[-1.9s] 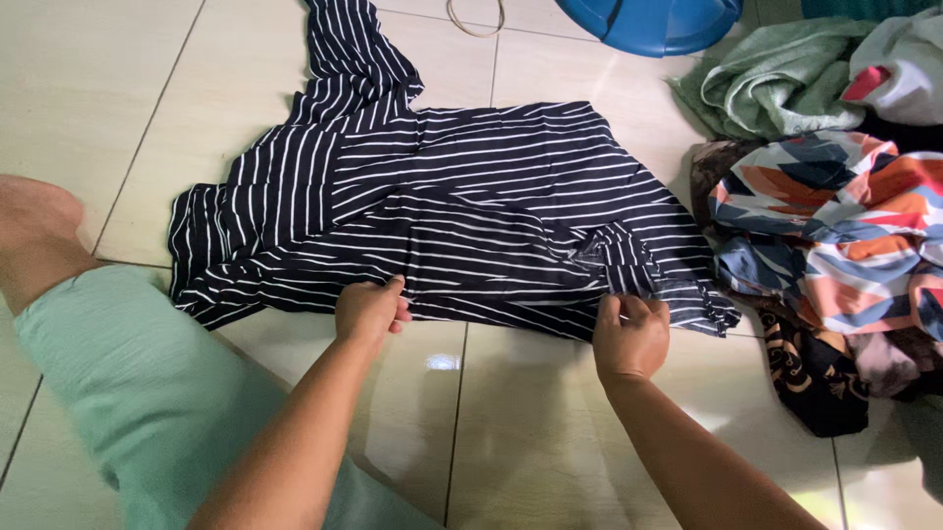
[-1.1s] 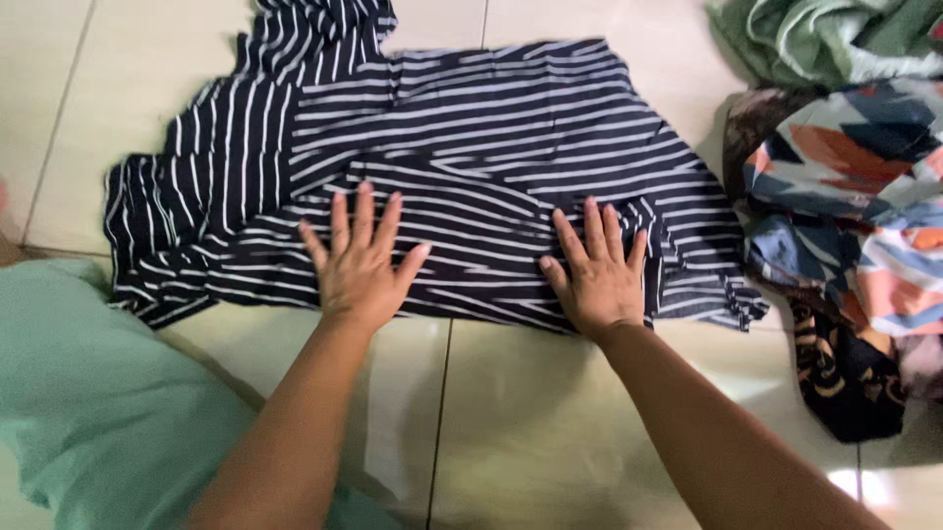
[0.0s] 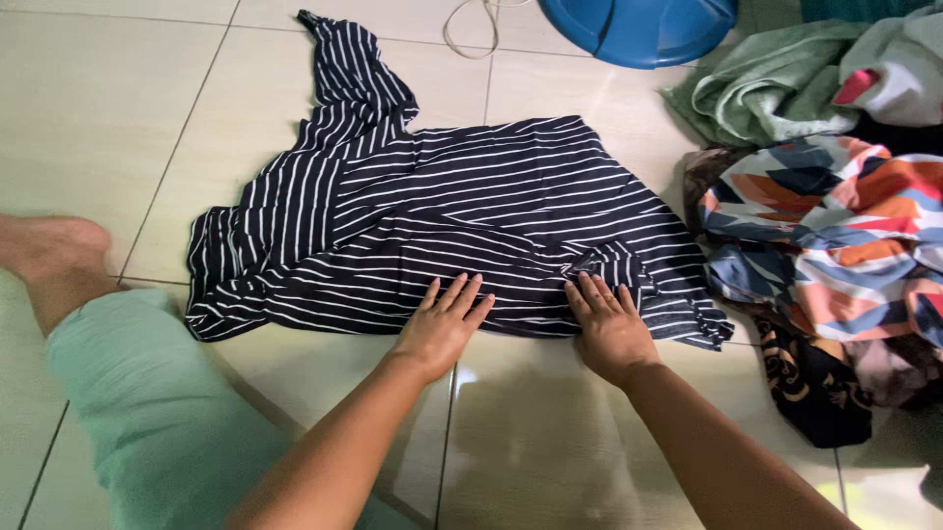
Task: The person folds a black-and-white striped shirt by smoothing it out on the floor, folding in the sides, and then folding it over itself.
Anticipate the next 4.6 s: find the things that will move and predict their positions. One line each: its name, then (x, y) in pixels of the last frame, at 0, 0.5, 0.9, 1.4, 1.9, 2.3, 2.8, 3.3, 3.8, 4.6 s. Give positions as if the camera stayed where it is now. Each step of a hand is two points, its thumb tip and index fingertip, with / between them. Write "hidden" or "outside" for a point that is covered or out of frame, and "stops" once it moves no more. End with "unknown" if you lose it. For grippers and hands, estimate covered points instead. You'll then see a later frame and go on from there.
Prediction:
black-and-white striped shirt: (442, 228) (441, 224) (440, 221) (452, 248) (460, 271) (457, 275) (448, 270) (449, 264) stops
left hand: (454, 321)/(493, 293) (503, 310)/(527, 275) (464, 322)/(501, 278) (456, 366)/(506, 315) (478, 402)/(513, 344) (521, 349)/(504, 303) (441, 298)/(415, 262) (517, 297)/(500, 253) (475, 271)/(450, 239) (586, 437)/(609, 371)
right hand: (576, 338)/(568, 283) (603, 319)/(586, 269) (619, 329)/(589, 280) (626, 364)/(597, 317) (599, 416)/(611, 349) (576, 348)/(588, 314) (572, 325)/(583, 284) (516, 290)/(522, 249) (618, 270)/(631, 244) (614, 331)/(633, 342)

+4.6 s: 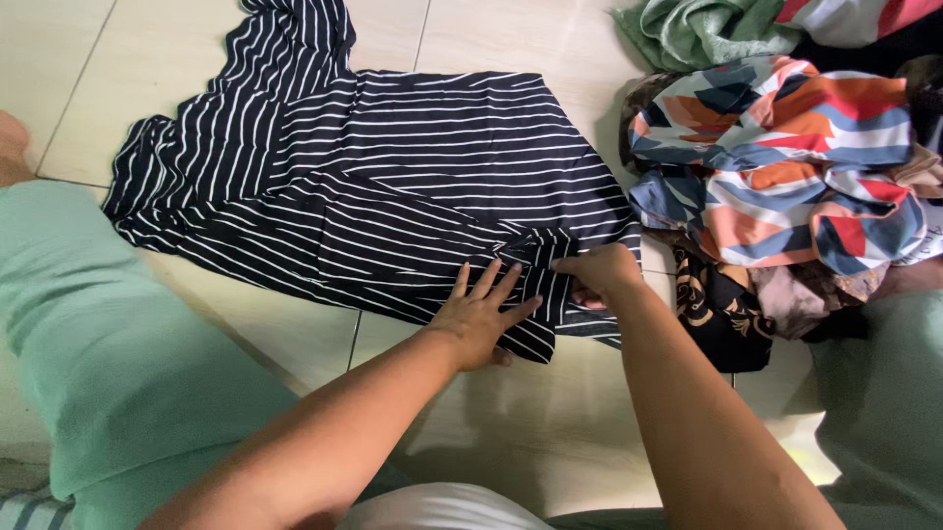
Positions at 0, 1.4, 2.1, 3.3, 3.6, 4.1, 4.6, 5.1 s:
black-and-white striped shirt: (386, 191) (418, 208) (410, 211) (393, 213) (395, 208) (393, 210) (382, 224) (389, 244)
left hand: (513, 364)/(541, 303) (513, 294)/(508, 255) (438, 272)/(414, 230) (373, 165)/(345, 134) (373, 137)/(341, 109) (408, 108)/(405, 77) (390, 130)/(394, 115) (371, 202)/(384, 200)
right hand: (553, 266)/(572, 278) (541, 263)/(556, 236) (512, 300)/(525, 254) (475, 177)/(491, 145) (510, 153)/(533, 126) (521, 116)/(523, 68) (524, 125)/(529, 109) (535, 207)/(537, 188)

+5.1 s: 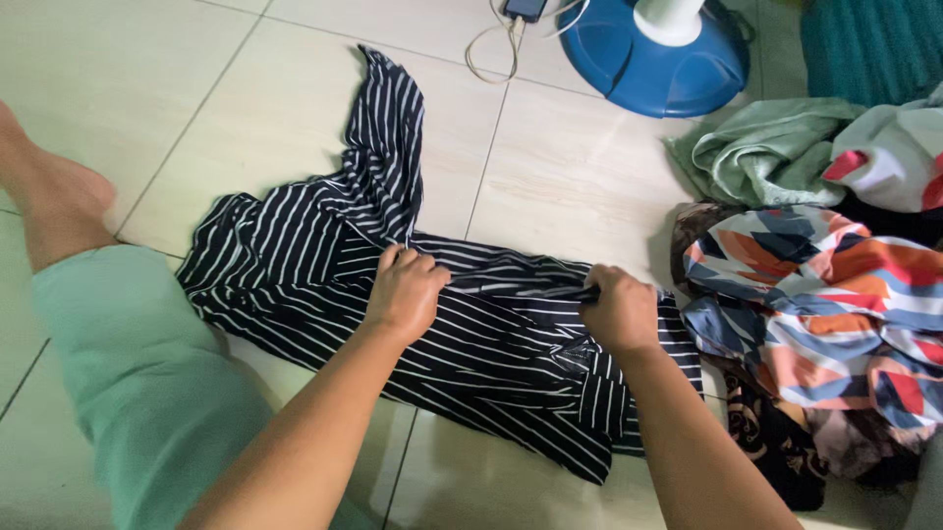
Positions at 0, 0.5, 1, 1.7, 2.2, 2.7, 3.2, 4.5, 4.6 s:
black-and-white striped shirt: (442, 324) (448, 340) (452, 327) (433, 328) (452, 328) (428, 329) (418, 315) (402, 317) (405, 317)
left hand: (431, 283)/(443, 282) (423, 349)/(437, 346) (486, 362)/(454, 373) (505, 379)/(474, 303) (462, 336)/(445, 302) (364, 266)/(367, 273) (307, 207)/(355, 242) (296, 216)/(284, 251) (292, 213)/(285, 252)
right hand: (586, 305)/(589, 287) (596, 392)/(581, 367) (555, 367)/(590, 394) (538, 368)/(567, 332) (544, 345)/(573, 313) (458, 265)/(459, 261) (425, 190)/(437, 194) (341, 246)/(378, 214) (343, 252)/(387, 215)

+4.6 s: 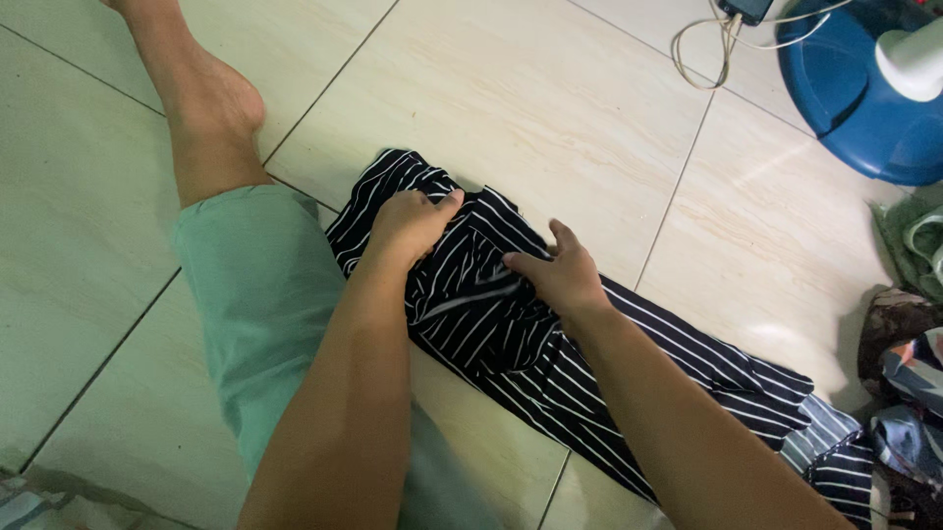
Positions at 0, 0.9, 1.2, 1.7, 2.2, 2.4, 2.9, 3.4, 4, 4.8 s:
black-and-white striped shirt: (557, 346) (561, 349) (557, 347) (557, 338) (548, 327) (563, 330) (565, 336) (562, 330) (564, 331) (553, 348)
left hand: (462, 195)/(437, 233) (486, 205)/(451, 218) (463, 231)/(448, 228) (457, 215)/(415, 207) (433, 197)/(404, 179) (439, 211)/(417, 204) (432, 164)/(411, 160) (406, 180)/(413, 151) (441, 157)/(445, 198) (481, 186)/(459, 224)
right hand: (510, 256)/(556, 221) (493, 284)/(478, 280) (526, 276)/(523, 263) (487, 347)/(474, 320) (482, 288)/(477, 242) (481, 329)/(481, 250) (479, 331)/(500, 241) (481, 329)/(498, 241) (474, 274)/(487, 228) (566, 273)/(575, 284)

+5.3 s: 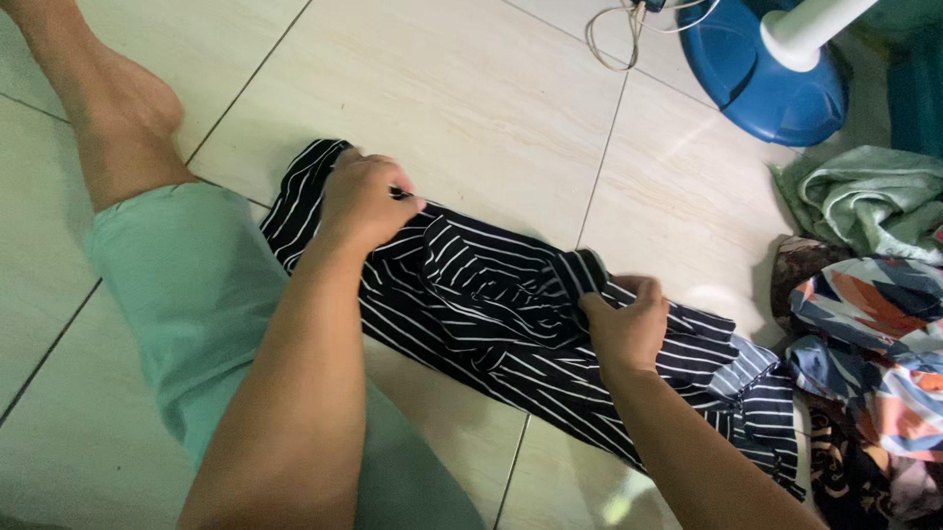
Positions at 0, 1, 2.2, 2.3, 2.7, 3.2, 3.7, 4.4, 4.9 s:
black-and-white striped shirt: (519, 327) (512, 325) (538, 348) (547, 348) (576, 362) (561, 358) (579, 359) (588, 408) (604, 400)
left hand: (420, 200)/(403, 192) (459, 244)/(438, 238) (561, 404)/(573, 347) (547, 375)/(569, 342) (521, 360)/(545, 327) (502, 382)/(501, 365) (620, 446)/(610, 382) (673, 462)/(638, 380) (732, 391)/(676, 328)
right hand: (590, 293)/(616, 280) (637, 355)/(630, 348) (632, 391)/(643, 365) (657, 386)/(658, 375) (733, 403)/(729, 385) (709, 441)/(696, 417) (691, 439)/(707, 402) (755, 449)/(786, 404) (794, 438)/(816, 390)

